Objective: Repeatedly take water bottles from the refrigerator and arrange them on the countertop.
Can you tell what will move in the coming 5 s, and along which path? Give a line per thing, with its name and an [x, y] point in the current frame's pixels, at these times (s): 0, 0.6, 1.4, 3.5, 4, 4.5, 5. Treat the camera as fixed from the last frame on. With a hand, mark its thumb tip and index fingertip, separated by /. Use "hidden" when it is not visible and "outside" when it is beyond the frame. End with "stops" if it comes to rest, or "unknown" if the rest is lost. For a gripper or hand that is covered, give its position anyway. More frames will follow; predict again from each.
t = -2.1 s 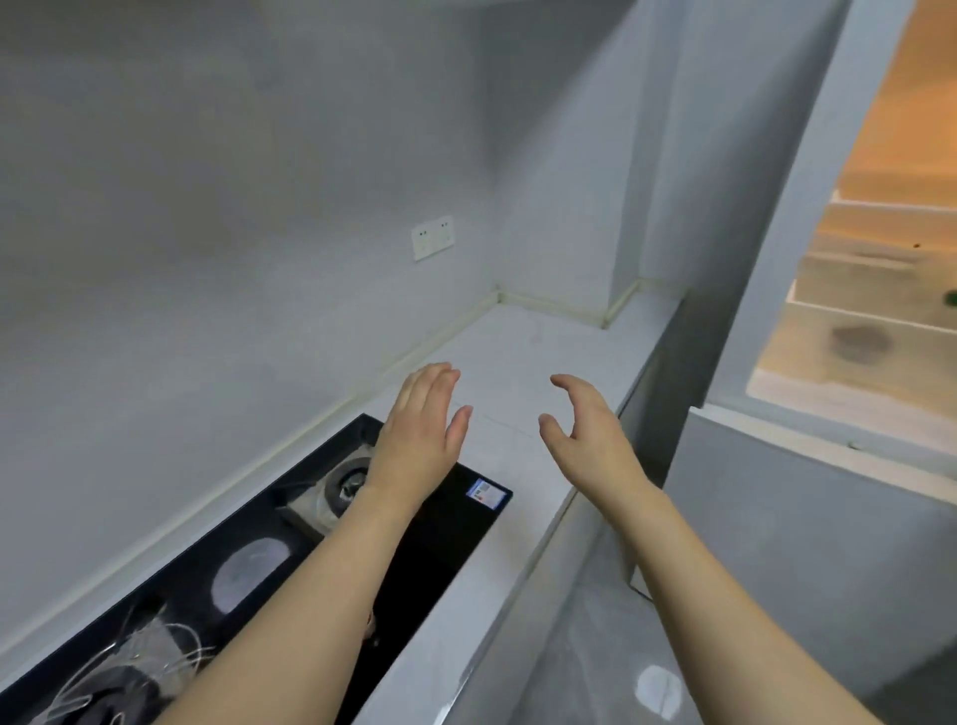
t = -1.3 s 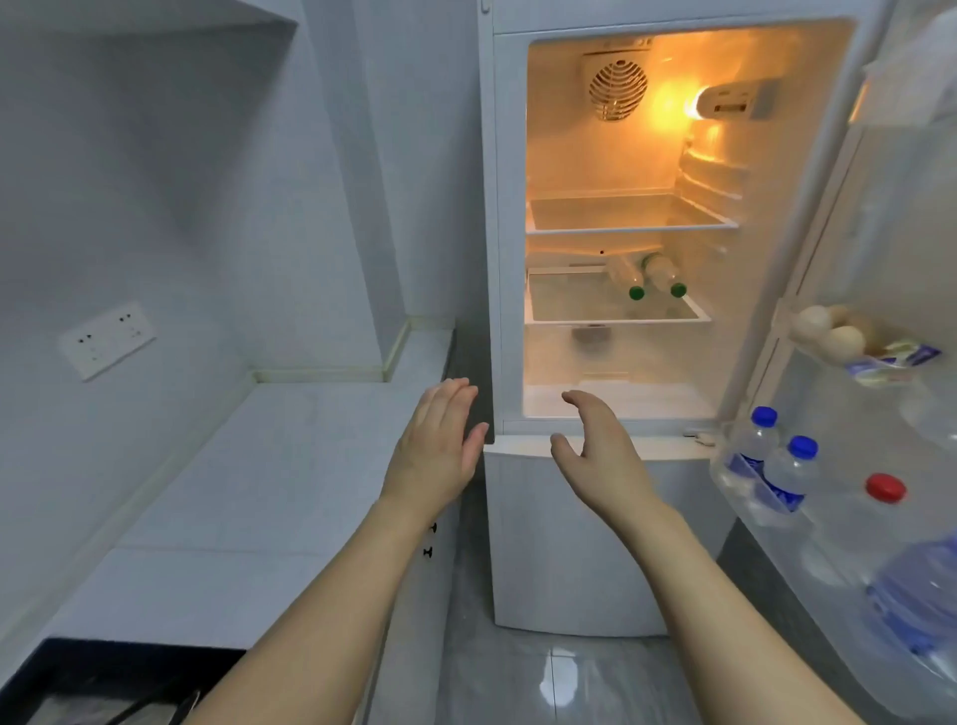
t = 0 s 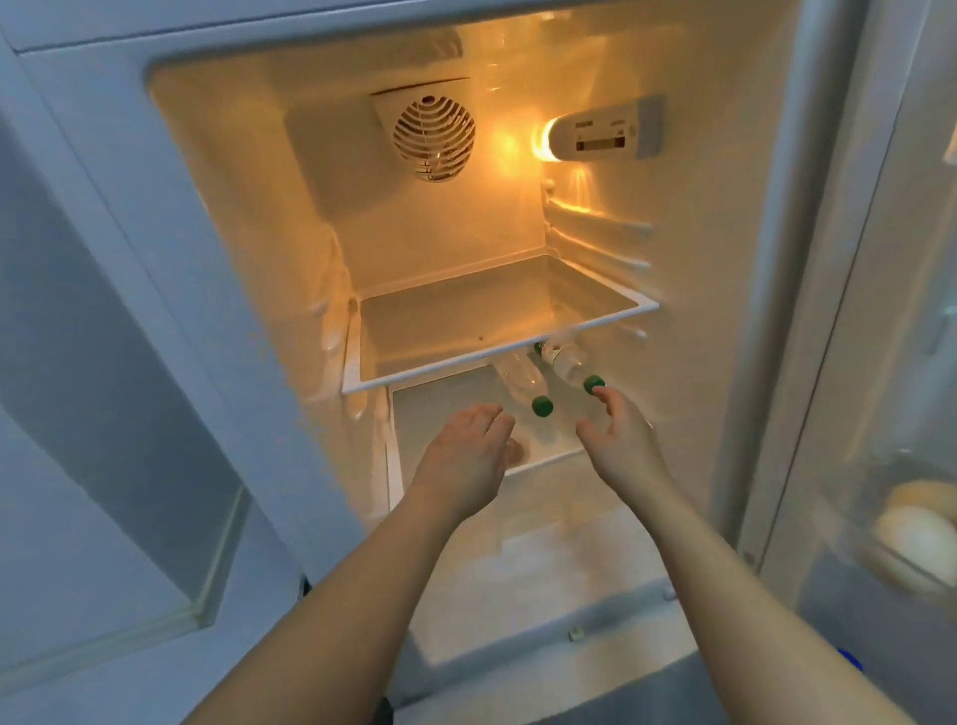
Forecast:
unlabeled clear water bottle with green cap: [522, 380] [522, 380] [525, 399] [348, 559] outside outside hidden
green-capped water bottle with green and white label: [568, 363] [568, 363] [579, 363] [498, 513] outside outside outside
left hand: [507, 450]/[511, 419] [510, 403]/[537, 368] [506, 400]/[534, 379] [328, 460]/[314, 463] outside outside unknown
right hand: [583, 420]/[593, 387] [578, 392]/[595, 375] [587, 380]/[593, 375] [470, 436]/[491, 454] [235, 648]/[280, 648] outside unknown

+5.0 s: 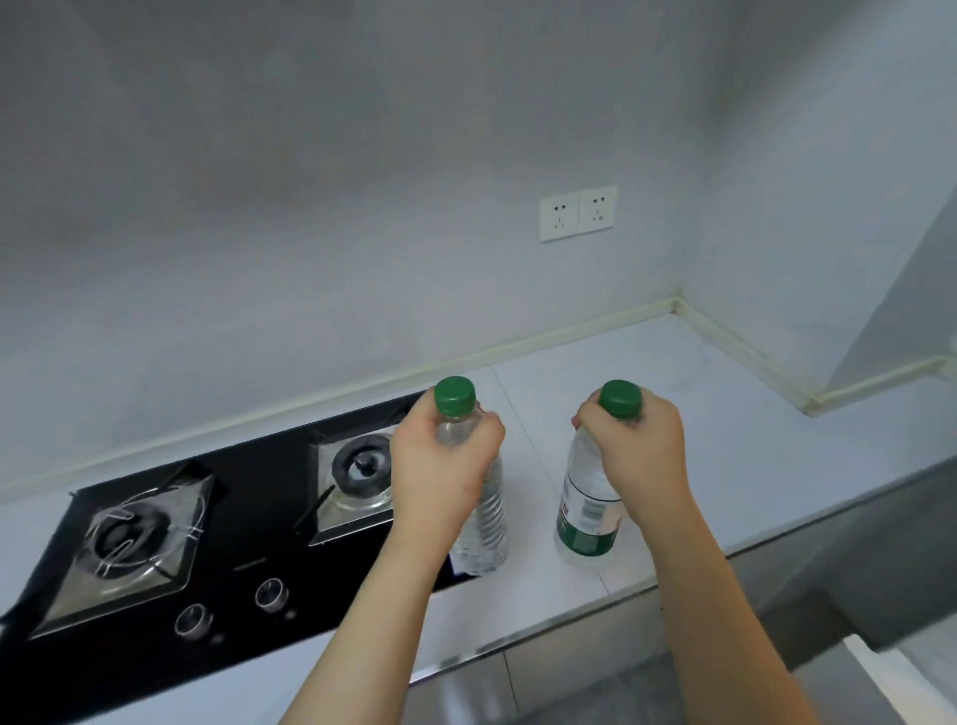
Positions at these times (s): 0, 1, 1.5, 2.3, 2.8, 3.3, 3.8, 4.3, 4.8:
unlabeled clear water bottle with green cap: [481, 501] outside outside outside outside outside outside outside outside
green-capped water bottle with green and white label: [595, 483] [64, 632] outside outside outside outside outside outside outside
left hand: [488, 420]/[485, 416] outside outside outside outside outside outside outside outside
right hand: [584, 414]/[590, 422] outside/[11, 557] outside outside outside outside outside outside outside

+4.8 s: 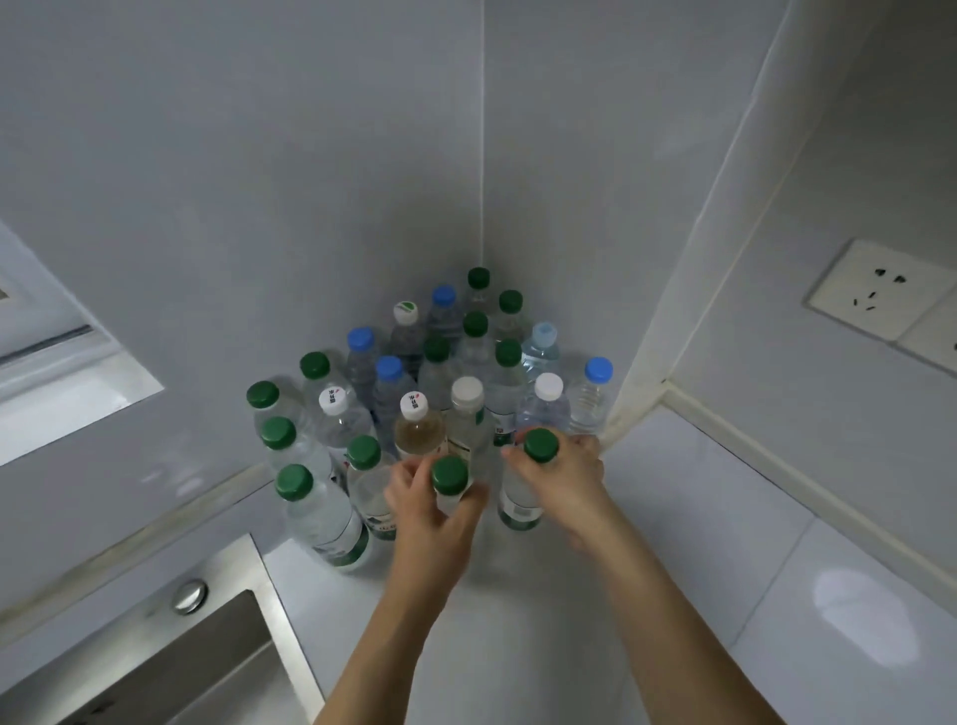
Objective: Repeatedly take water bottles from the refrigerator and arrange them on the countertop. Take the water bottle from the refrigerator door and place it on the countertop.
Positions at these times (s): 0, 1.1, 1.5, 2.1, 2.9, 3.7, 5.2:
unlabeled clear water bottle with green cap: [453, 508] [455, 482] [452, 487] [457, 508] [457, 508] hidden hidden
green-capped water bottle with green and white label: [525, 484] [498, 462] [496, 462] [496, 462] [496, 462] hidden hidden
left hand: [483, 482]/[472, 463] [470, 480]/[441, 442] [468, 482]/[436, 438] [611, 549]/[573, 482] outside unknown
right hand: [504, 444]/[513, 435] [483, 444]/[500, 415] [499, 465]/[514, 429] [700, 571]/[728, 505] outside unknown

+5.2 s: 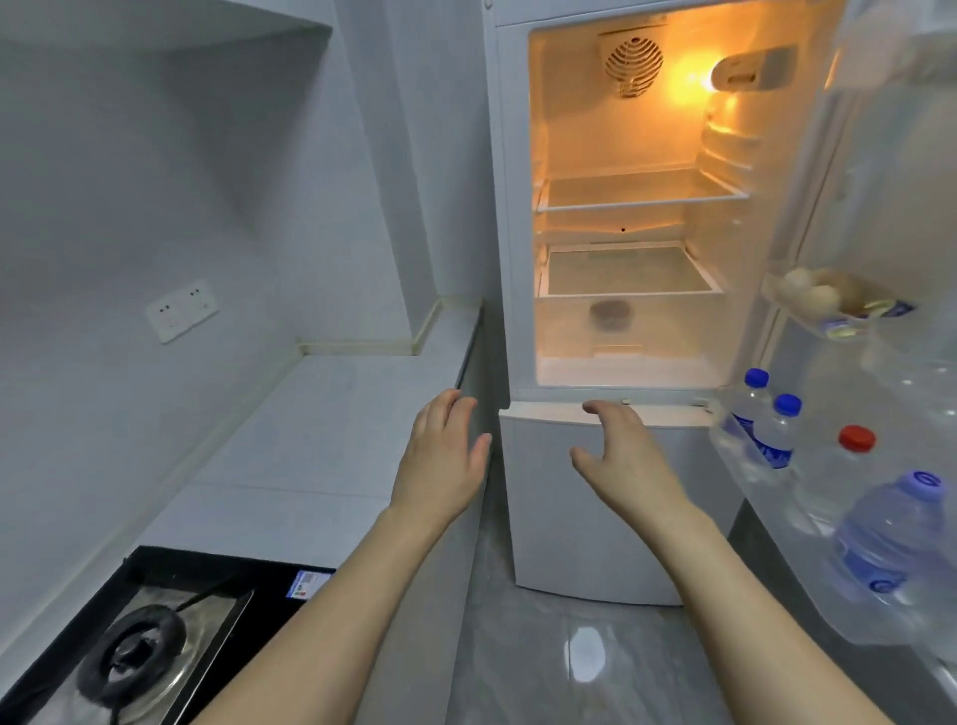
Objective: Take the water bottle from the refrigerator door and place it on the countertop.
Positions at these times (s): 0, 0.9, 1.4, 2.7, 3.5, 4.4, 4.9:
small water bottle with blue cap and blue label: [745, 408] [745, 408] [745, 408] [748, 403] [641, 346] [442, 441] [301, 582]
small water bottle with blue cap and blue label: [772, 437] [772, 437] hidden [781, 421] [705, 353] [489, 411] [356, 522]
left hand: [482, 432]/[467, 400] [593, 362]/[589, 343] [678, 348]/[676, 334] [753, 377]/[749, 371] [637, 318]/[632, 316] [430, 416]/[421, 414] [279, 560]/[267, 564]
right hand: [578, 445]/[586, 400] [691, 377]/[708, 350] [768, 401]/[790, 379] [784, 403]/[789, 405] [703, 344]/[720, 326] [486, 400]/[486, 391] [347, 510]/[345, 503]

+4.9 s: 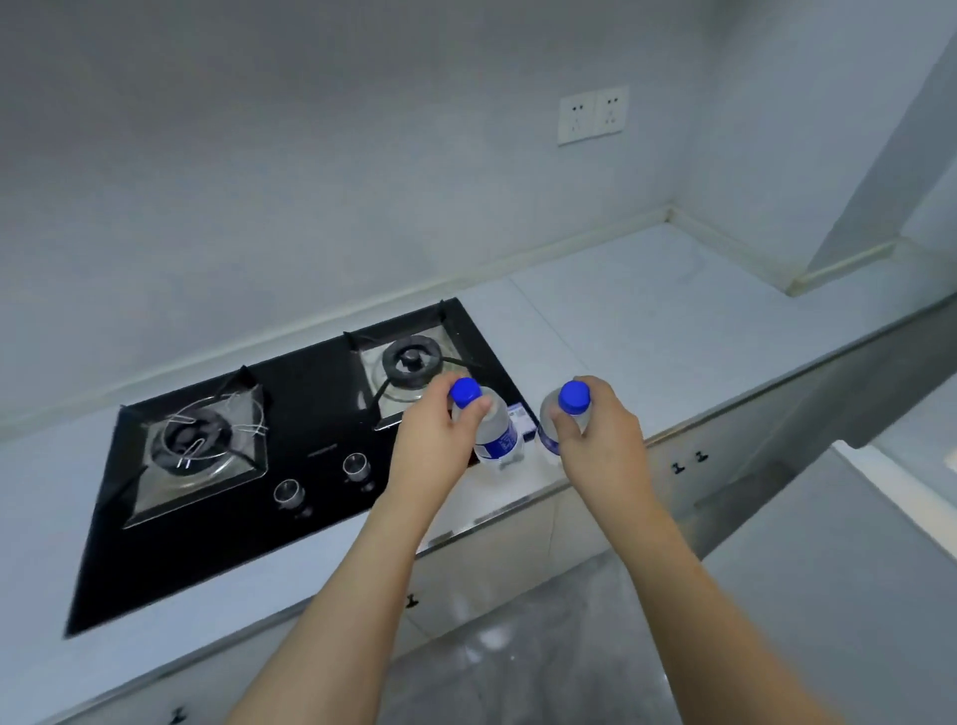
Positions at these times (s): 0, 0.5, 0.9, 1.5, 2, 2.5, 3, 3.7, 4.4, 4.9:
small water bottle with blue cap and blue label: [490, 425] [140, 520] outside outside outside outside outside outside outside outside
small water bottle with blue cap and blue label: [561, 422] [234, 485] outside outside outside outside outside outside outside outside
left hand: [483, 396]/[475, 391] [124, 483]/[114, 475] outside outside outside outside outside outside outside outside
right hand: [560, 406]/[562, 400] [224, 466]/[218, 451] outside outside outside outside outside outside outside outside

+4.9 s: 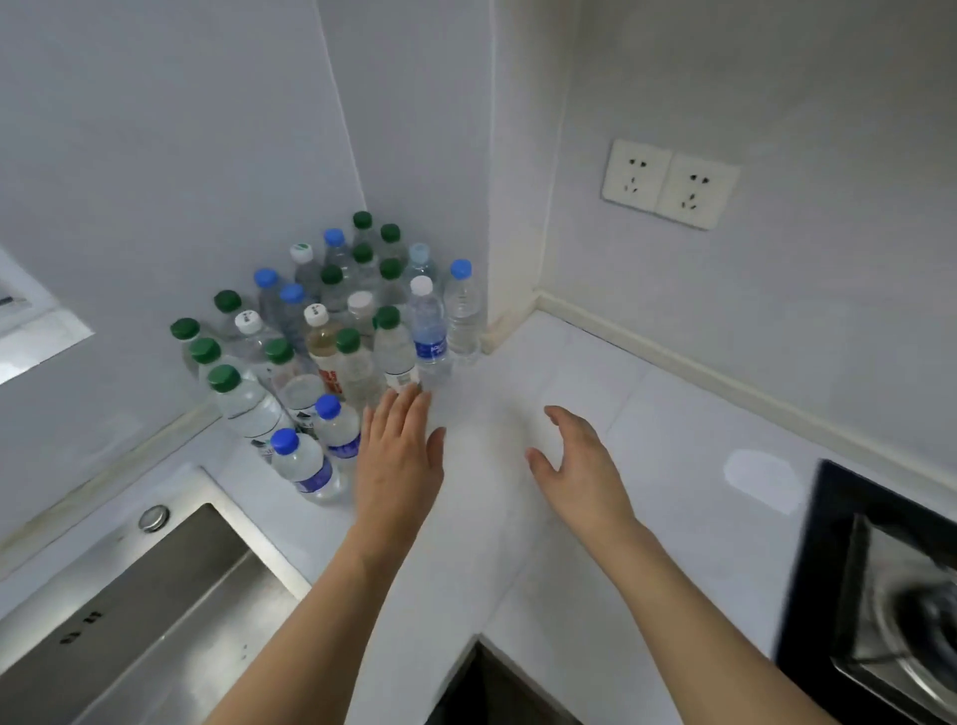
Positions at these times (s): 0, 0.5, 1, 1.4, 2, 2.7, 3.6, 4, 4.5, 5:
left hand: [436, 432]/[420, 395] [689, 482]/[684, 437] outside outside unknown
right hand: [531, 445]/[548, 401] [782, 539]/[812, 497] outside outside unknown

